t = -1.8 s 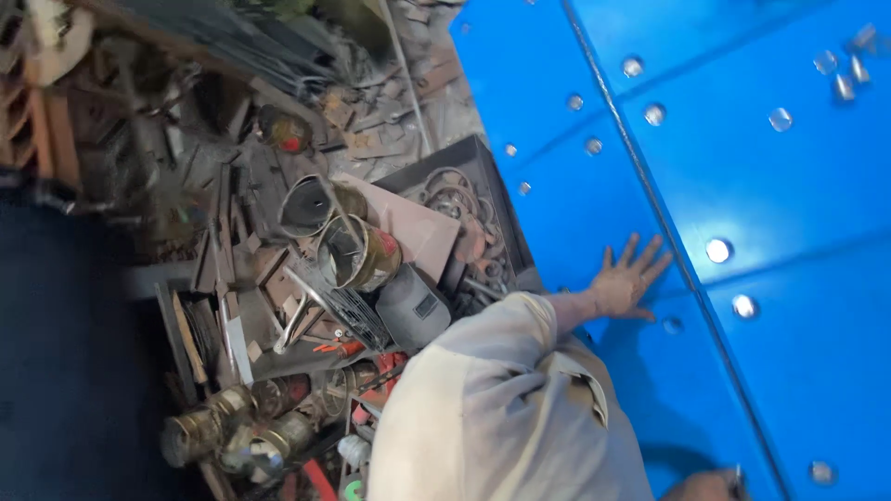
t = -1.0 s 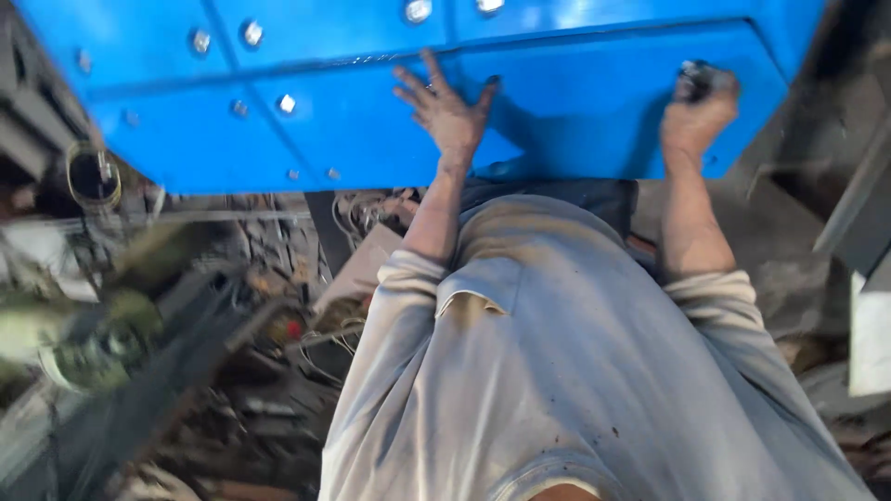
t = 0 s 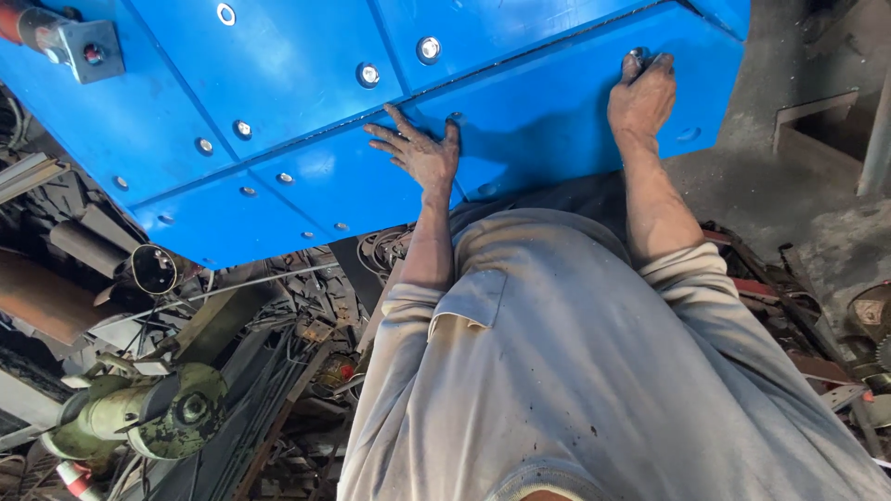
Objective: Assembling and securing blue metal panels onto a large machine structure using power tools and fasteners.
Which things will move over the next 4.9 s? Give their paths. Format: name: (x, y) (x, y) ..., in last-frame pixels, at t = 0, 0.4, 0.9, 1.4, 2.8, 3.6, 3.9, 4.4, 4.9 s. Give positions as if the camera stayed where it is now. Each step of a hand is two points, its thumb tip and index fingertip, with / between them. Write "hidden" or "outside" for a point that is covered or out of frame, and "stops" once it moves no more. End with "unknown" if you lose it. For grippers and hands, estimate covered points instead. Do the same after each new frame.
steel socket: (639, 60) (636, 59) (637, 59) (638, 62) (633, 66) (641, 60) (636, 58) (643, 91) (499, 128)
flat steel washer: (226, 14) (226, 14) (226, 14) (226, 14) (226, 14) (226, 14) (219, 4) (340, 72) (481, 151)
left hand: (453, 121)/(382, 104) (453, 122)/(383, 106) (453, 123)/(383, 104) (454, 122)/(384, 106) (448, 121)/(377, 106) (235, 23)/(195, 15) (226, 3)/(205, 7) outside (478, 139)/(476, 120)
right hand: (628, 56)/(650, 64) (629, 67)/(653, 59) (649, 42)/(644, 68) (626, 68)/(648, 64) (626, 68)/(646, 50) (629, 61)/(657, 48) (624, 59)/(646, 48) (617, 93)/(633, 90) (494, 110)/(485, 123)

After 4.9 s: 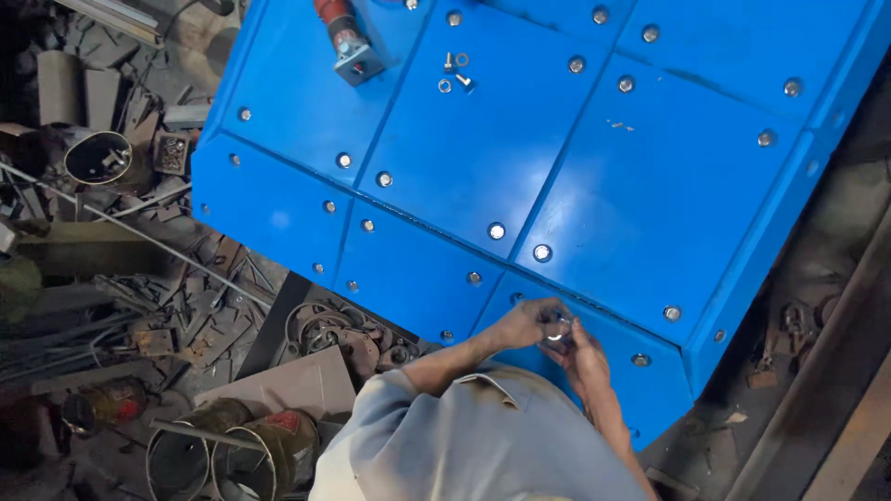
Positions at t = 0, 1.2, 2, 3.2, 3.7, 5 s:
steel socket: (568, 331) (570, 368) (589, 403) (623, 424) (597, 422) (604, 423)
blue corner panel: (599, 355) (599, 355) (599, 355) (561, 336) (565, 353) (574, 356)
silver hex bolt: (554, 321) (550, 355) (573, 389) hidden hidden hidden
left hand: (563, 328)/(567, 316) (547, 355)/(550, 348) (545, 352)/(549, 332) (512, 290)/(515, 228) (519, 295)/(517, 229) (521, 295)/(517, 232)
right hand: (577, 319)/(558, 321) (555, 364)/(559, 356) (576, 389)/(576, 390) (628, 419)/(626, 423) (609, 439)/(604, 433) (615, 417)/(609, 428)

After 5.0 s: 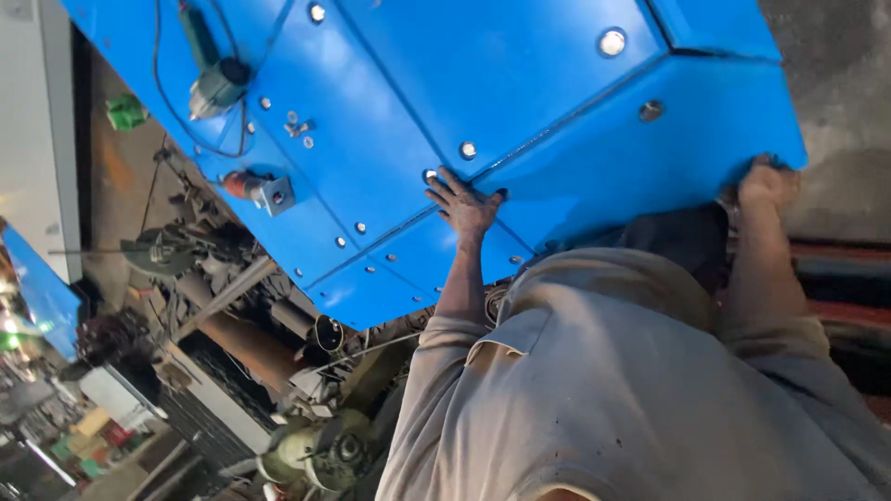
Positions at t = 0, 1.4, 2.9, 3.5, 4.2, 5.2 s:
steel socket: (764, 164) hidden (755, 134) (754, 142) hidden hidden
blue corner panel: (640, 156) (625, 159) (613, 150) stops
left hand: (501, 196)/(435, 170) (495, 195)/(428, 171) (493, 175)/(434, 144) stops

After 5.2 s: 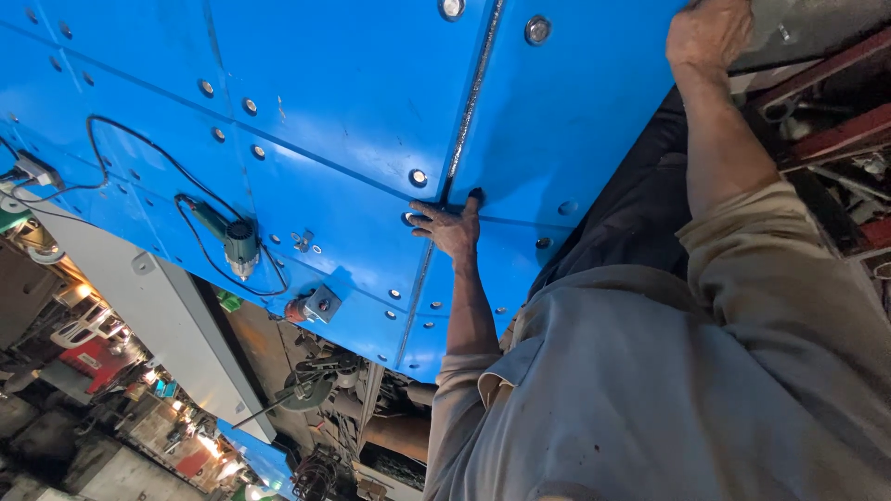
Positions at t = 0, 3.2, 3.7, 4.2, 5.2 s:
left hand: (476, 197)/(409, 204) (478, 198)/(417, 185) stops
right hand: (707, 4)/(708, 13) (717, 48)/(725, 56) (701, 39)/(710, 39) (713, 27)/(709, 30) (719, 23)/(721, 31)

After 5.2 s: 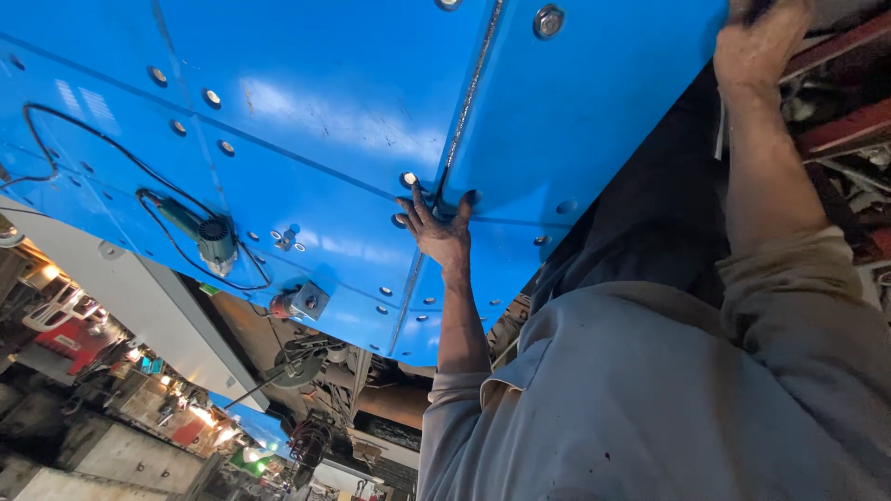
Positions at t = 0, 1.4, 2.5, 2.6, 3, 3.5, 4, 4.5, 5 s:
steel socket: hidden hidden hidden hidden hidden hidden hidden (651, 119) (739, 154)
blue corner panel: (592, 90) (569, 112) (566, 115) (572, 108) (558, 133) (547, 160) (547, 163) (535, 136) (535, 136)
left hand: (470, 197)/(412, 187) (471, 198)/(412, 189) (473, 195)/(419, 182) (474, 193)/(419, 179) (469, 197)/(415, 183) (471, 217)/(407, 200) (471, 212)/(416, 196) (434, 212)/(374, 206) (301, 235)/(291, 238)
right hand: outside/(749, 9) (741, 4)/(750, 15) (774, 6)/(776, 20) outside/(771, 9) (767, 38)/(818, 25) (601, 155)/(636, 138) (603, 144)/(637, 135) (624, 136)/(639, 109) (699, 152)/(720, 140)

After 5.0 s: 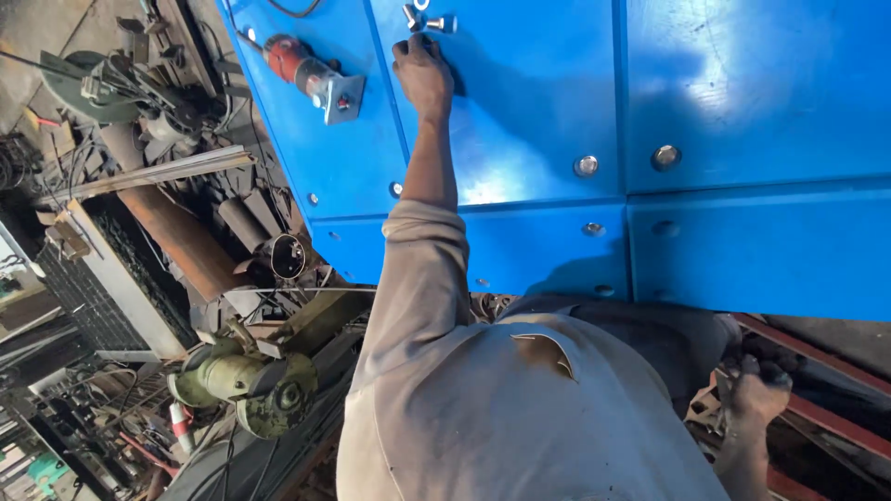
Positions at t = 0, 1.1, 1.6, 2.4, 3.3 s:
steel socket: (770, 374) (643, 296) (642, 320) (673, 294) (659, 247)
silver hex bolt: (440, 24) (606, 285) (613, 289) (657, 279) hidden
left hand: (429, 43)/(415, 31) (617, 300)/(624, 291) (613, 290)/(616, 282) (614, 297)/(618, 288) (623, 303)/(642, 299)
right hand: (752, 350)/(764, 354) (621, 300)/(629, 293) (621, 320)/(627, 307) (646, 297)/(658, 285) (666, 255)/(658, 250)

